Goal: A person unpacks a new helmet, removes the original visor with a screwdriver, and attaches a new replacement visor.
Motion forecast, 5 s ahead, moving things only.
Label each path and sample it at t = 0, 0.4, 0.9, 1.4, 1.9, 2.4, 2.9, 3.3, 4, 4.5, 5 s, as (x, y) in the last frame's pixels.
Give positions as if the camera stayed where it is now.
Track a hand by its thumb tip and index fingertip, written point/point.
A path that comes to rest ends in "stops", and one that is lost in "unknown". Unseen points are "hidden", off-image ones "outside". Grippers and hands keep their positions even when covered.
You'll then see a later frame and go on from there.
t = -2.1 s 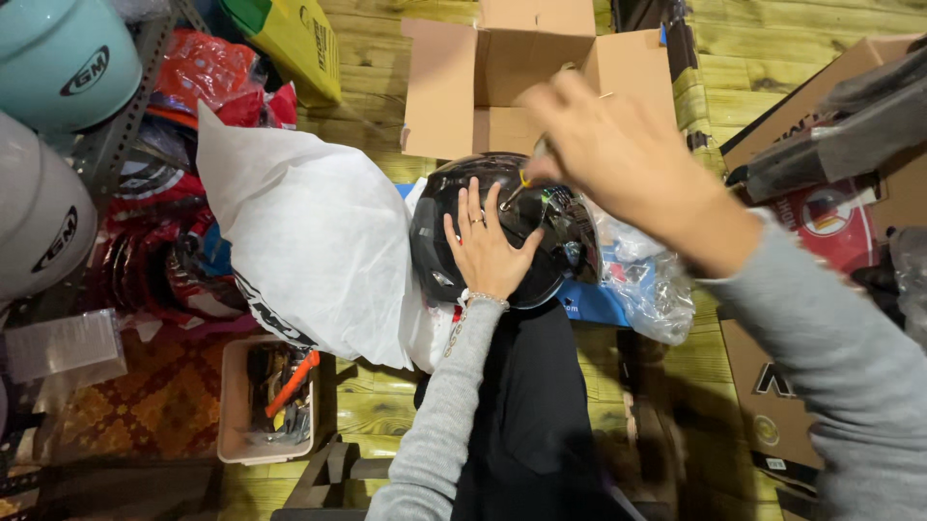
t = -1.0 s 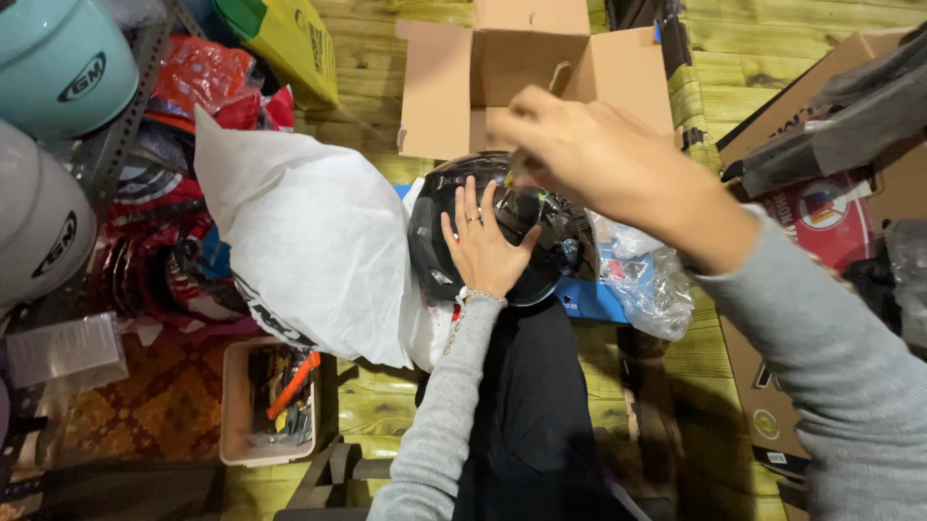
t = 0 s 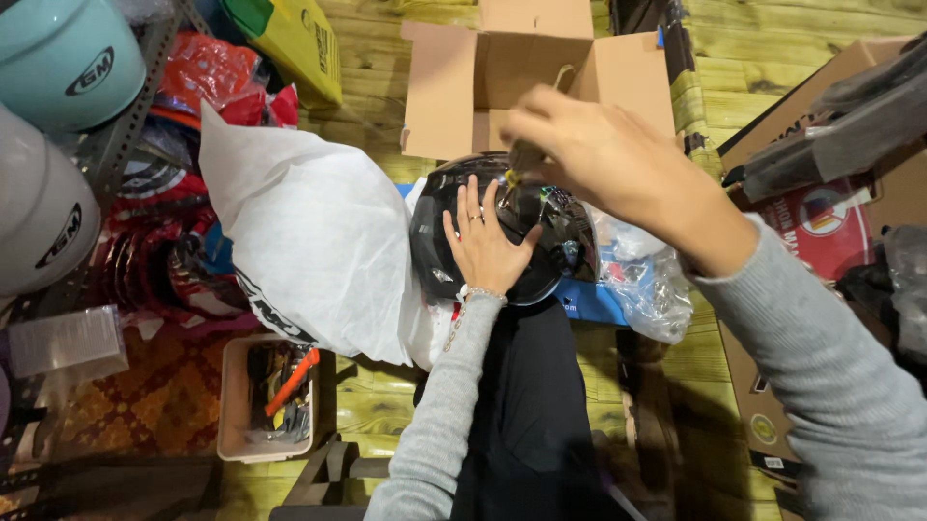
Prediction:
glossy black helmet with visor: (503, 230) (502, 228) (502, 228) (505, 227) (504, 226) (503, 227) (501, 227) (502, 227) (504, 228) (502, 223) (507, 205)
yellow and white screwdriver: (517, 168) (525, 164) (526, 162) (533, 163) (534, 162) (529, 161) (525, 160) (531, 139) (609, 246) stops
left hand: (545, 231)/(497, 189) (542, 233)/(495, 189) (541, 235)/(496, 188) (543, 233)/(494, 188) (541, 233)/(495, 187) (544, 230)/(493, 188) (543, 232)/(494, 189) (542, 234)/(493, 189) (544, 237)/(495, 188) (541, 224)/(492, 180) (532, 171)/(473, 144)
right hand: (532, 186)/(511, 150) (511, 197)/(516, 126) (511, 197)/(503, 147) (513, 193)/(502, 128) (519, 180)/(519, 132) (509, 191)/(508, 132) (516, 185)/(524, 146) (526, 162)/(525, 135) (598, 273)/(615, 255) (571, 299)/(569, 293) (522, 239)/(524, 244)

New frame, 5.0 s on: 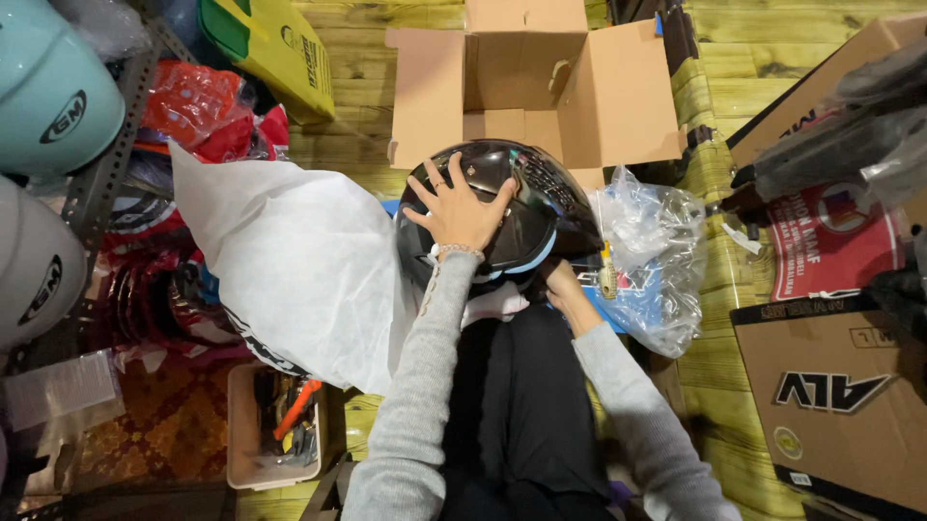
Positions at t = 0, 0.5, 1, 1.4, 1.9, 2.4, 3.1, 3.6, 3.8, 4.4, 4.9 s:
glossy black helmet with visor: (498, 217) (500, 224) (530, 188) (520, 206) (508, 225) (481, 207) (486, 213) (485, 212) (486, 213) (478, 212) (474, 217)
small black visor side plate: hidden hidden hidden hidden hidden hidden hidden hidden hidden (611, 237) (478, 195)
left hand: (518, 184)/(456, 159) (513, 198)/(454, 170) (454, 211)/(417, 178) (425, 217)/(446, 218) (404, 247)/(433, 244) (458, 261)/(457, 243) (459, 304)/(436, 280) (462, 216)/(452, 182) (462, 213)/(450, 178) (469, 216)/(449, 186) (502, 242)/(445, 186)
right hand: (517, 249)/(521, 253) (525, 255)/(540, 250) (584, 242)/(605, 204) (585, 210)/(612, 164) (553, 227)/(550, 218) (557, 186)/(533, 179) (557, 190)/(531, 180) (592, 254)/(591, 248) (557, 281)/(567, 276) (618, 242)/(624, 240) (503, 194)/(491, 185)

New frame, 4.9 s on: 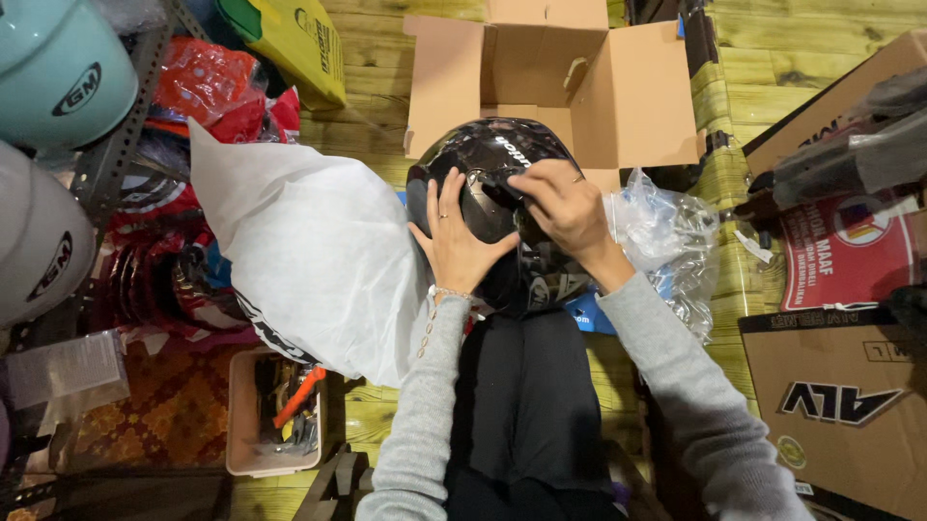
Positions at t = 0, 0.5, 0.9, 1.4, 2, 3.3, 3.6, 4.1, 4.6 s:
left hand: (522, 244)/(467, 184) (524, 249)/(452, 183) (521, 254)/(454, 183) (519, 242)/(486, 183) (516, 238)/(489, 181) (521, 236)/(484, 175) (503, 219)/(491, 198) (521, 228)/(513, 237) (526, 230)/(519, 233)
right hand: (527, 196)/(516, 186) (517, 215)/(498, 209) (515, 211)/(499, 208) (541, 218)/(507, 214) (568, 306)/(572, 255) (575, 300)/(589, 250) (575, 301)/(588, 254) stops

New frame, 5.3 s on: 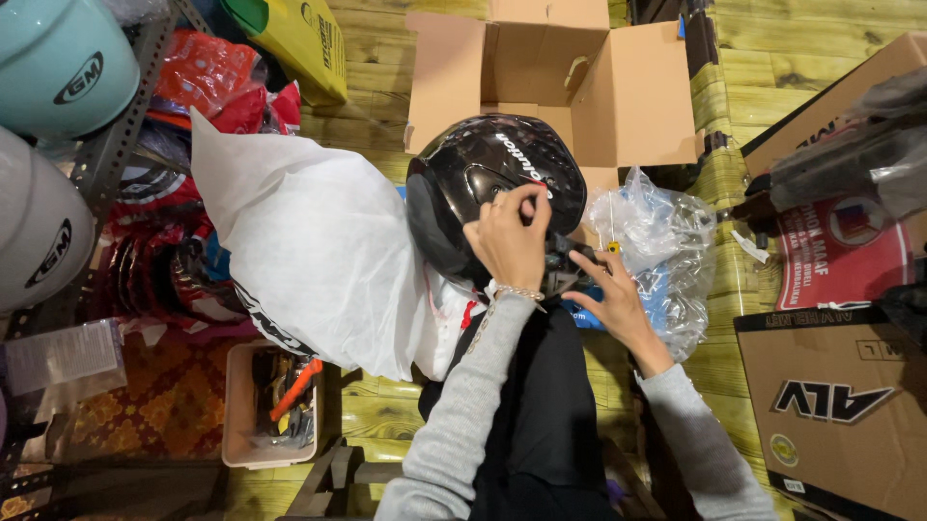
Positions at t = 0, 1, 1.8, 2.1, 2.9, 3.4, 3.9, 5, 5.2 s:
small black visor side plate: (503, 195) (503, 199) (497, 215) stops
left hand: (542, 203)/(540, 205) (518, 212)/(510, 217) (514, 244)/(478, 180) (513, 235)/(475, 169) (516, 249)/(475, 183) (515, 243)/(476, 179) (518, 261)/(482, 197) stops
right hand: (567, 301)/(575, 261) (567, 299)/(575, 259) (566, 301)/(576, 258) (571, 298)/(585, 253) (562, 301)/(569, 256) (558, 296)/(561, 248) (560, 304)/(565, 258) (599, 284)/(603, 280) (558, 239)/(564, 227)

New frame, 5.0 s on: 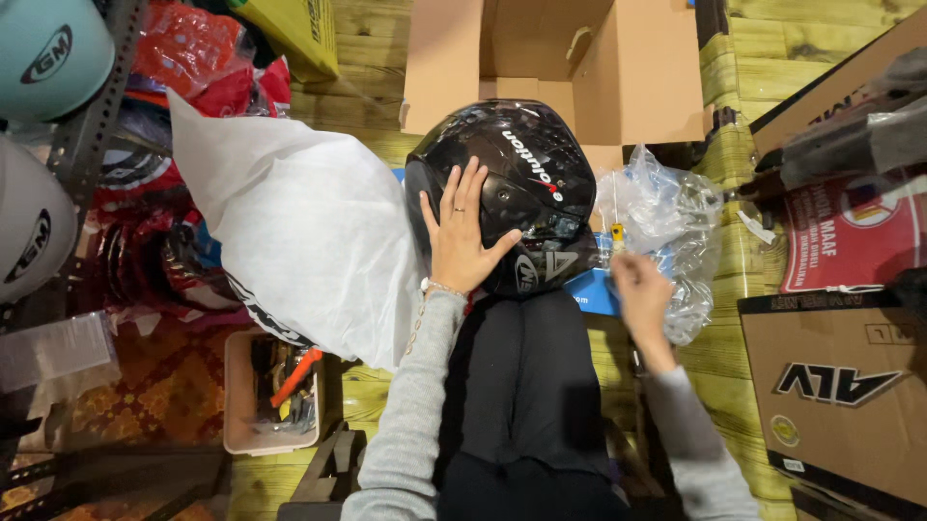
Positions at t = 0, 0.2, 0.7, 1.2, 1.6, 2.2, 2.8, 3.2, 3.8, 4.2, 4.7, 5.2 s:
yellow and white screwdriver: (618, 242) (618, 242) (618, 242) (618, 242) (620, 247) (729, 183) (593, 196) (544, 218) (517, 220) (529, 196) (524, 204) (530, 205)
left hand: (526, 242)/(486, 177) (525, 242)/(486, 177) (525, 242)/(490, 177) (523, 240)/(506, 185) (525, 241)/(508, 185) (522, 240)/(505, 188) (522, 241)/(507, 187) (522, 241)/(507, 188) (522, 241)/(503, 192) (522, 239)/(506, 186) (523, 238)/(501, 197) (522, 237)/(504, 184)
right hand: (606, 267)/(610, 262) (567, 221)/(573, 209) (506, 201)/(508, 192) (537, 179)/(537, 167) (599, 266)/(627, 251) (768, 173)/(807, 145) (625, 208)/(654, 172) (572, 228)/(577, 186) (501, 223)/(515, 179) (497, 185)/(564, 164) (485, 205)/(548, 187) (505, 198)/(565, 189)

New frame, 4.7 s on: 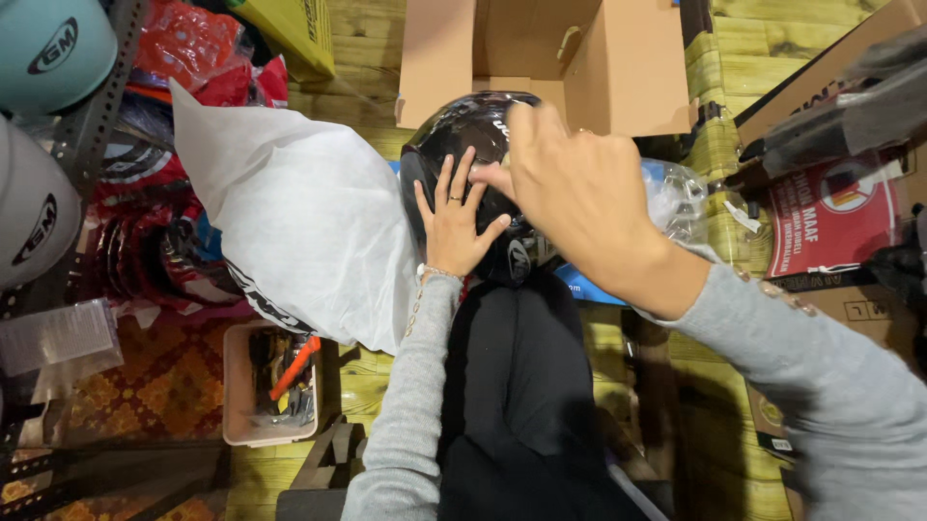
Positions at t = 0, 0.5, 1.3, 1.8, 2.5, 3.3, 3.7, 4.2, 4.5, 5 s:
yellow and white screwdriver: (507, 161) (513, 163) (523, 168) (532, 162) (524, 162) (527, 149) (525, 160) (524, 162) stops
right hand: (475, 184)/(535, 164) (494, 176)/(551, 166) (513, 196)/(555, 179) (515, 189)/(574, 172) (518, 181)/(559, 150) (498, 160)/(588, 173) (509, 188)/(567, 178) (509, 181)/(559, 177) (517, 188)/(537, 159) (525, 181)/(547, 157)

